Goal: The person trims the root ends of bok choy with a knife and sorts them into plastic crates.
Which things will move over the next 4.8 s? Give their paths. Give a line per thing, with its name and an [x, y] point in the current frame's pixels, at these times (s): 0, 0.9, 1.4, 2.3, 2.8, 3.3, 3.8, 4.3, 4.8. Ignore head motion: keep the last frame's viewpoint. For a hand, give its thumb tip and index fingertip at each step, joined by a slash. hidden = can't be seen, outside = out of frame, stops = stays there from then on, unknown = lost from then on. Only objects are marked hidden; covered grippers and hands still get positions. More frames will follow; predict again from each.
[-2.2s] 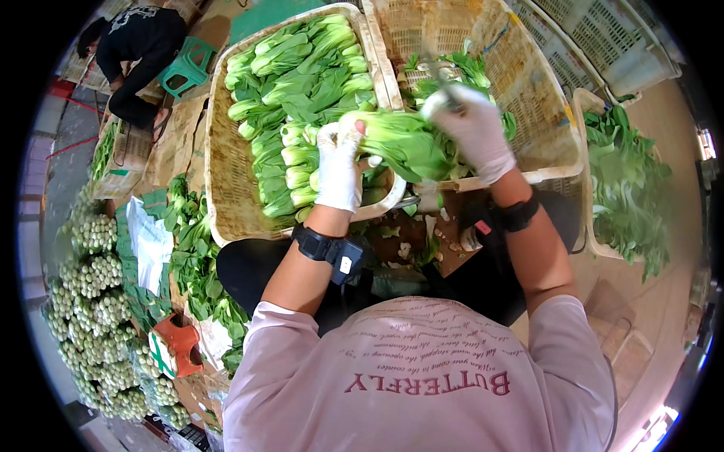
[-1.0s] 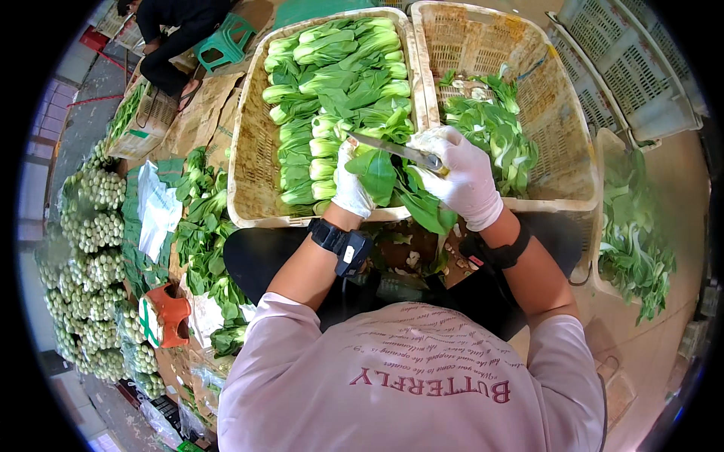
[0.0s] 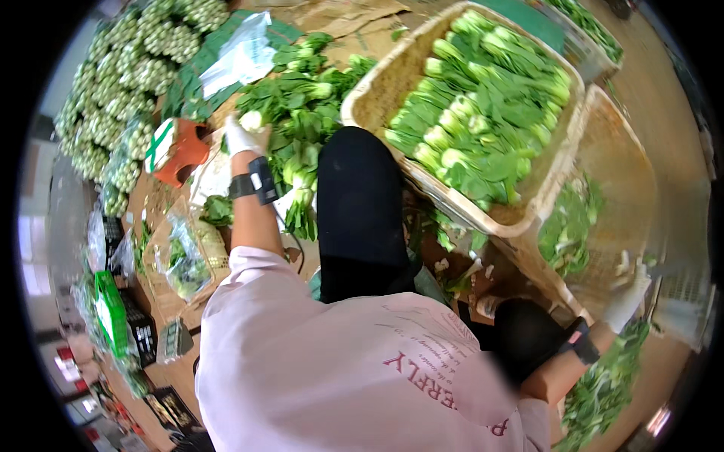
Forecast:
kitchen knife: [658, 271] [631, 226] [617, 214] [622, 215] [573, 212] [563, 214] [615, 218] [626, 231] [634, 233]
bok choy head: hidden hidden hidden [590, 208] [569, 205] [573, 220] [592, 196] [590, 181] [576, 224]
left hand: [236, 104]/[245, 103] [437, 169]/[441, 163] [453, 168]/[463, 156] [593, 240]/[600, 173] [571, 230]/[580, 193] [572, 245]/[578, 214] [570, 238]/[602, 225] [577, 225]/[595, 221] [589, 178]/[589, 180]
right hand: [639, 266]/[643, 258] [616, 238]/[624, 231] [605, 231]/[610, 222] [589, 225]/[603, 208] [575, 244]/[582, 239] [574, 250]/[578, 246] [595, 238]/[587, 224] [594, 239]/[601, 231] [609, 244]/[611, 237]

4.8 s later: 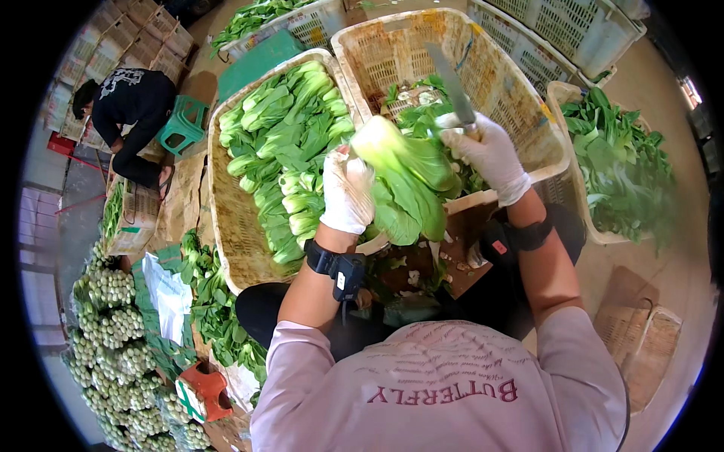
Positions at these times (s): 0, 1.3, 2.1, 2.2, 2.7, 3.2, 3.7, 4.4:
kitchen knife: [455, 93] [425, 167] [444, 102] [429, 114] [399, 147] [466, 99] [417, 158] [492, 74]
bok choy head: [402, 172] [410, 203] [398, 187] [401, 190] [403, 193] [359, 165] [388, 190] [203, 273]
left hand: [353, 143]/[370, 130] [393, 166]/[406, 156] [353, 161]/[375, 142] [361, 163]/[378, 143] [389, 163]/[381, 141] [305, 148]/[319, 133] [346, 159]/[350, 137] [174, 267]/[189, 258]
right hand: [448, 136]/[447, 125] [411, 186]/[405, 137] [440, 138]/[443, 130] [424, 158]/[429, 147] [421, 167]/[423, 161] [469, 122]/[470, 116] [406, 173]/[403, 160] [484, 111]/[489, 90]

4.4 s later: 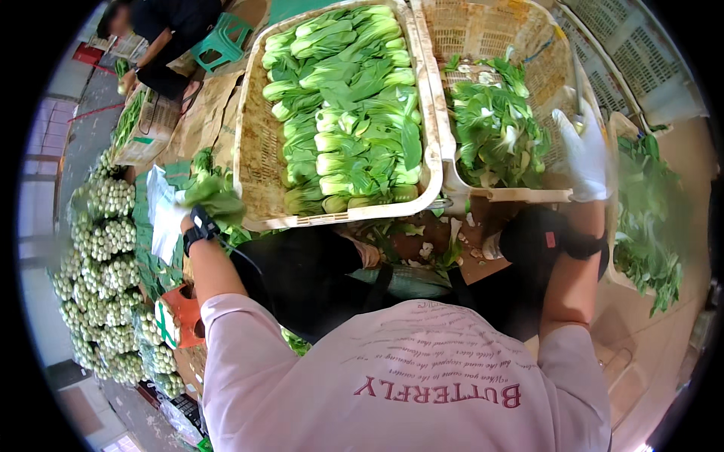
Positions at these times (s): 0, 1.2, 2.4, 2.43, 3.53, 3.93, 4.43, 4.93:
kitchen knife: [577, 85] [534, 76] [615, 108] [605, 103] [563, 86] [556, 91] [570, 87] [555, 78]
bok choy head: hidden [395, 102] [559, 116] [550, 121] [516, 131] [534, 153] [538, 147] [444, 146]
left hand: [181, 183]/[198, 177] [406, 124]/[409, 111] [540, 145]/[545, 71] [541, 151]/[544, 83] [522, 109]/[503, 90] [522, 113]/[523, 97] [513, 104]/[493, 70] [405, 86]/[451, 81]
right hand: [560, 115]/[568, 98] [531, 110]/[530, 98] [574, 125]/[592, 123] [566, 128]/[581, 125] [550, 121]/[545, 110] [542, 129]/[536, 109] [553, 109]/[542, 116] [550, 104]/[550, 106]

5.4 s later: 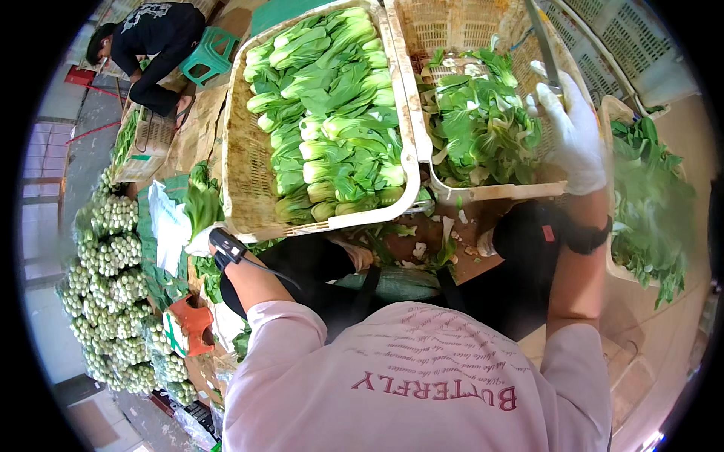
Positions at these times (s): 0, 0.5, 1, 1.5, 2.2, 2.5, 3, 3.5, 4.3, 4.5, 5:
kitchen knife: [547, 54] [542, 68] [515, 68] [430, 124] [483, 79] [524, 63] [531, 63] [563, 69] [517, 58] [500, 94] [446, 117]
bok choy head: hidden [362, 78] [346, 94] [436, 116] [456, 111] [494, 143] [391, 104] hidden hidden hidden hidden
bok choy head: hidden hidden hidden hidden hidden hidden hidden hidden [350, 93] [366, 95] [445, 118]
left hand: [184, 217]/[189, 209] [382, 84]/[378, 71] [356, 92]/[350, 69] [459, 134]/[439, 109] [472, 124]/[437, 88] [480, 110]/[478, 85] [358, 73]/[362, 75] [274, 112]/[275, 106] [355, 101]/[347, 78] [334, 76]/[349, 62] [472, 134]/[450, 105]
right hand: [545, 88]/[538, 70] [544, 104]/[542, 85] [523, 108]/[521, 85] [474, 142]/[469, 130] [483, 121]/[490, 105] [514, 103]/[504, 106] [520, 91]/[527, 85] [554, 101]/[561, 97] [524, 91]/[524, 77] [497, 102]/[499, 86] [483, 136]/[484, 123]

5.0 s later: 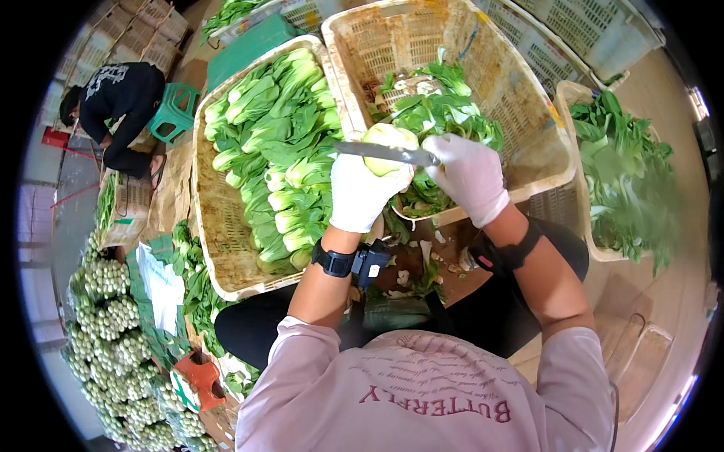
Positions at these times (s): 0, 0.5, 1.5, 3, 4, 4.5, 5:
kitchen knife: [390, 153] [439, 150] [458, 82] [465, 59] [430, 101] [424, 127] [418, 151]
bok choy head: [388, 156] [416, 191] [458, 187] hidden hidden hidden hidden
bok choy head: hidden hidden hidden hidden [329, 158] [418, 159] [422, 163]
left hand: [417, 166]/[391, 141] [393, 146]/[402, 135] [387, 110]/[380, 92] [206, 236]/[206, 227] [282, 157]/[259, 128] [440, 155]/[413, 118] [439, 163]/[428, 131]
right hand: [431, 163]/[429, 150] [423, 174]/[414, 127] [462, 121]/[456, 134] [458, 94]/[458, 71] [427, 128]/[422, 119] [442, 151]/[445, 127] [456, 162]/[462, 155]

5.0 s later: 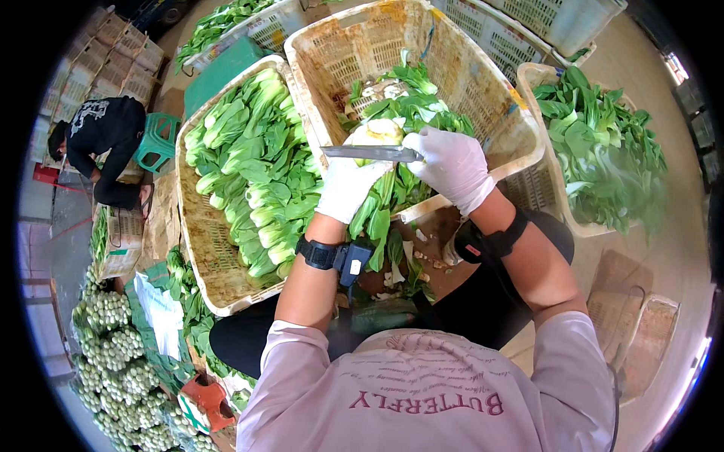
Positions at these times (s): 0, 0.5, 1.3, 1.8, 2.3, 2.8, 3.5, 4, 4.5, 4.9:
kitchen knife: [373, 153] [381, 141] [391, 125] [428, 76] [406, 93] [388, 118] [384, 90] [327, 163] [425, 91] [364, 169]
bok choy head: [379, 164] [359, 168] [424, 199] [412, 167] [404, 180] [403, 188] [392, 185] [336, 189] [332, 178] [322, 181]
left hand: [395, 161]/[382, 132] [384, 168]/[354, 129] [373, 169]/[384, 147] [380, 143]/[388, 138] [384, 185]/[356, 127] [385, 183]/[374, 142] [350, 156]/[392, 148] [316, 168]/[343, 157] [267, 179]/[295, 150] [263, 184]/[291, 156]
right hand: [412, 158]/[417, 150] [473, 126]/[475, 129] [409, 165]/[415, 140] [421, 126]/[412, 118] [407, 140]/[404, 134] [397, 177]/[384, 140] [389, 124]/[385, 113] [347, 188]/[350, 164] [421, 108]/[424, 94] [374, 188]/[368, 167]

